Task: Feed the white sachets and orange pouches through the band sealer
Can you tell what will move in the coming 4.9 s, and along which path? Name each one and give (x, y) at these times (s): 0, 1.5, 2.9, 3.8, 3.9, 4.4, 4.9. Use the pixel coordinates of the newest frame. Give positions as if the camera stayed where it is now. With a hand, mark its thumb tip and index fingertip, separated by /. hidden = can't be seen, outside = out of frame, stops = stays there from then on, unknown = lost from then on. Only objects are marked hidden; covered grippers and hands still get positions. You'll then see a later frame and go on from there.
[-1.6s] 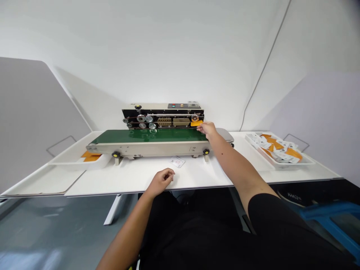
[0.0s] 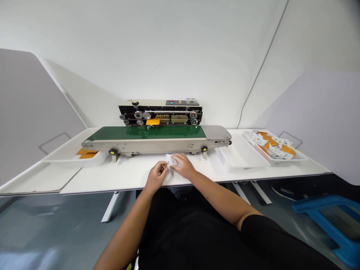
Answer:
white printed sachet: (172, 160) (170, 166) (170, 168) (170, 169) (171, 170) (170, 170) (169, 167)

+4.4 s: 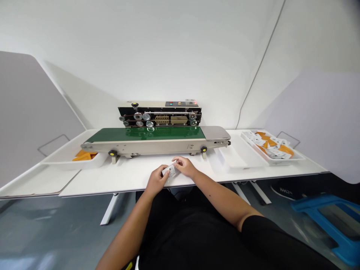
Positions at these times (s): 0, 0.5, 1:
white printed sachet: (170, 171) (169, 168) (168, 163)
left hand: (169, 171)/(170, 169) (167, 168)/(168, 168) (165, 167)/(167, 162)

